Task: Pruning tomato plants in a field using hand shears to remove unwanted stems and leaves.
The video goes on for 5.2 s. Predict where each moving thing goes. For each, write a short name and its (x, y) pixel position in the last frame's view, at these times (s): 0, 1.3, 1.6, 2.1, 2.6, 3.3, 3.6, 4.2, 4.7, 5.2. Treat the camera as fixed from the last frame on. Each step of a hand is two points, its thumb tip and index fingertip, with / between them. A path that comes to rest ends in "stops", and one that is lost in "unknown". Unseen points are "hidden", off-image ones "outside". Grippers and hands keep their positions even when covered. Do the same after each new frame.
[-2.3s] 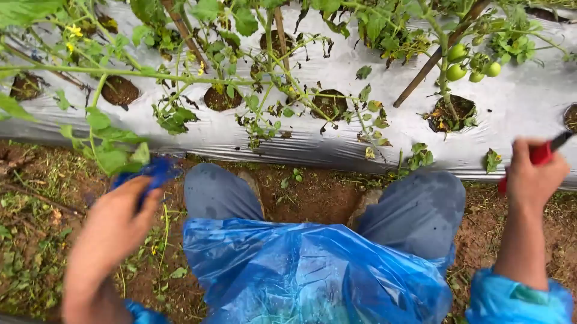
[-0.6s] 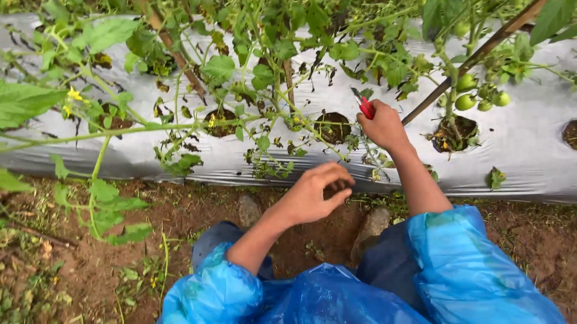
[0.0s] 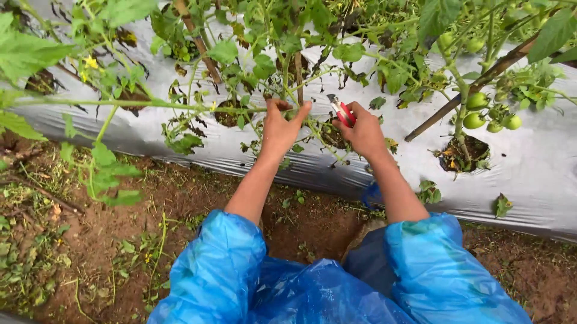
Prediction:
red-handled pruning shears: (342, 112) (363, 216) (371, 213) (411, 121) (392, 78) (318, 98) (307, 88) (300, 89) stops
bundle of blue twine: (371, 194) (375, 214) (356, 214) (374, 127) (376, 76) (343, 109) stops
left hand: (311, 102)/(288, 106) (301, 117)/(297, 104) (304, 115)/(299, 101) (297, 112)/(291, 99) (285, 112)/(288, 101) (282, 104)/(286, 106) (288, 101)/(288, 101) (285, 105)/(286, 102) (282, 106)/(288, 105) (285, 109)/(289, 108)
right hand: (333, 125)/(341, 115) (356, 212)/(358, 211) (355, 208)/(355, 214) (386, 119)/(394, 121) (377, 78)/(390, 83) (309, 110)/(320, 101) (302, 88)/(309, 100) (296, 89)/(306, 100) stops

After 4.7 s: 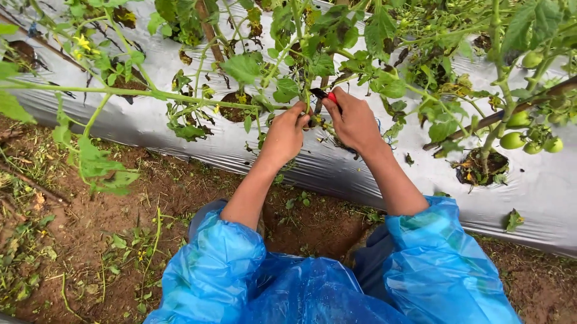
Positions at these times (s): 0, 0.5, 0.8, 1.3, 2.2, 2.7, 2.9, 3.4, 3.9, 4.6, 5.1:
red-handled pruning shears: (329, 97) (328, 95) (325, 95) (343, 97) (347, 115) (326, 110) (321, 109) (320, 110) (325, 108) stops
left hand: (302, 114)/(308, 112) (306, 118)/(310, 116) (307, 118)/(310, 114) (321, 134)/(322, 129) (298, 88)/(286, 79) (304, 82)/(303, 82) (301, 85)/(302, 81) (304, 91)/(289, 100) (311, 88)/(301, 86) (304, 90)/(304, 83) (312, 89)/(298, 85)
right hand: (323, 99)/(332, 109) (323, 96)/(331, 107) (320, 97)/(330, 106) (341, 101)/(347, 112) (343, 120)/(351, 127) (330, 127)/(325, 97) (329, 130)/(319, 100) (329, 132)/(321, 101) (332, 130)/(326, 100) (334, 127)/(325, 95) (334, 129)/(328, 99)

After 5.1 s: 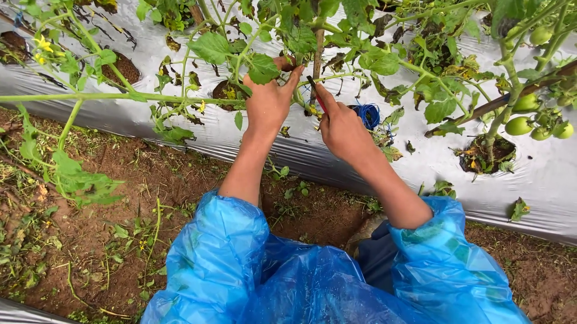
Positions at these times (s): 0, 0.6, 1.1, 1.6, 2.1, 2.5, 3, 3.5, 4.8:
red-handled pruning shears: (318, 95) (316, 95) (313, 92) (335, 118) (321, 125) (323, 129) hidden hidden (314, 133)
left hand: (300, 73)/(287, 69) (300, 69)/(288, 63) (300, 70)/(287, 64) (301, 67)/(298, 68) (302, 77)/(300, 60) (303, 77)/(300, 60) (305, 71)/(300, 63) (301, 67)/(299, 68) (301, 105)/(296, 112)
right hand: (324, 115)/(318, 83) (321, 116)/(316, 85) (318, 118)/(317, 86) (338, 138)/(332, 109) (323, 152)/(320, 115) (325, 154)/(324, 118) (324, 153)/(324, 118) (322, 150)/(323, 117) (319, 152)/(321, 140)

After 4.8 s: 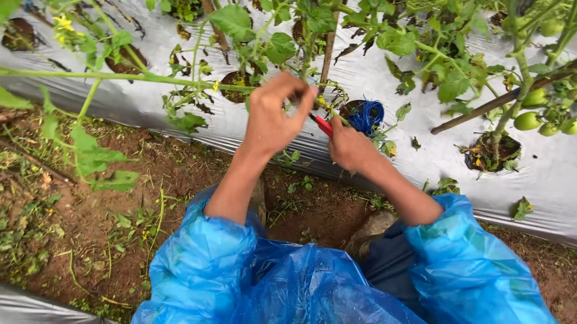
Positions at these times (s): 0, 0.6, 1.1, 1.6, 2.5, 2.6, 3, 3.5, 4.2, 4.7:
red-handled pruning shears: (323, 124) (325, 111) (311, 110) (312, 113) (316, 119) (317, 115) (313, 115) (312, 114) (312, 113) (324, 124)
leafy tomato side shoot: hidden (268, 123) (268, 127) (273, 132) (272, 131) (273, 129) (282, 129) (284, 127) (287, 123) (288, 122)
left hand: (317, 90)/(310, 97) (304, 148)/(295, 127) (298, 115)/(284, 101) (279, 115)/(286, 106) (288, 108)/(287, 108) (287, 108)/(287, 108) (284, 111)/(287, 102) (280, 108)/(288, 110) (294, 117)/(298, 120) (287, 112)/(288, 116)
right hand: (328, 143)/(330, 132) (336, 125)/(323, 104) (319, 123)/(319, 115) (318, 123)/(322, 122) (321, 130)/(325, 126) (322, 126)/(325, 122) (320, 125)/(322, 120) (319, 125)/(322, 119) (319, 123)/(323, 120) (331, 133)/(333, 129)

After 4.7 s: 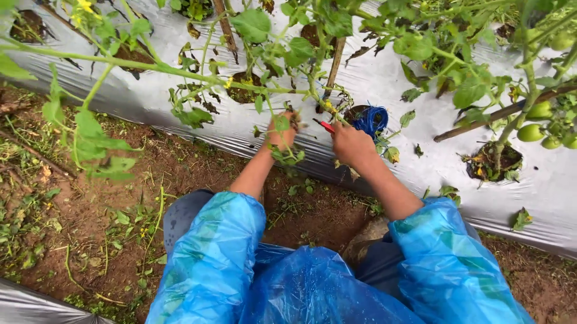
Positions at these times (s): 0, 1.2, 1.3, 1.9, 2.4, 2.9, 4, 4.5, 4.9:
red-handled pruning shears: (326, 127) (331, 95) (330, 95) (355, 95) (356, 111) (342, 120) (301, 122) (302, 121) (308, 123)
leafy tomato side shoot: (290, 124) (313, 199) stops
left hand: (290, 114)/(290, 118) (285, 93)/(289, 90) (287, 95)/(290, 92) (284, 90)/(288, 88) (295, 104)/(294, 92) (266, 164)/(271, 146) (276, 102)/(270, 89) (281, 101)/(275, 88) (279, 99)/(277, 87)
right hand: (333, 136)/(336, 132) (342, 99)/(343, 97) (342, 99)/(343, 98) (366, 103)/(367, 102) (357, 123)/(363, 120) (338, 125)/(342, 132) (295, 118)/(301, 136) (295, 121)/(308, 139) (298, 119)/(313, 140)

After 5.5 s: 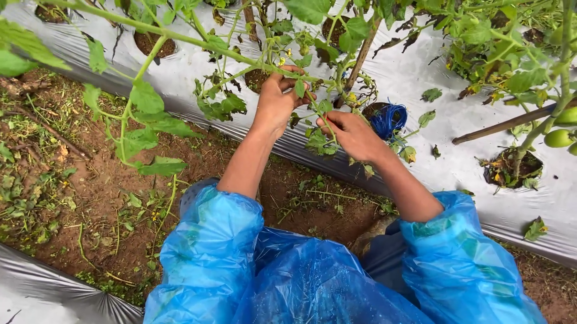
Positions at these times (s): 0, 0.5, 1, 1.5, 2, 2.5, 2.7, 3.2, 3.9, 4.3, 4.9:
red-handled pruning shears: (326, 120) (329, 120) (332, 121) (329, 132) (336, 130) (338, 135) (347, 140) (345, 136) stops
right hand: (319, 114)/(328, 135) (321, 110)/(329, 134) (318, 121)/(338, 138) (321, 122)/(331, 142) (325, 122)/(341, 146) (330, 119)/(346, 148) (349, 125)/(348, 148) (328, 133)/(352, 153) (325, 138)/(344, 157) (326, 139)/(346, 151) (332, 135)/(352, 155)

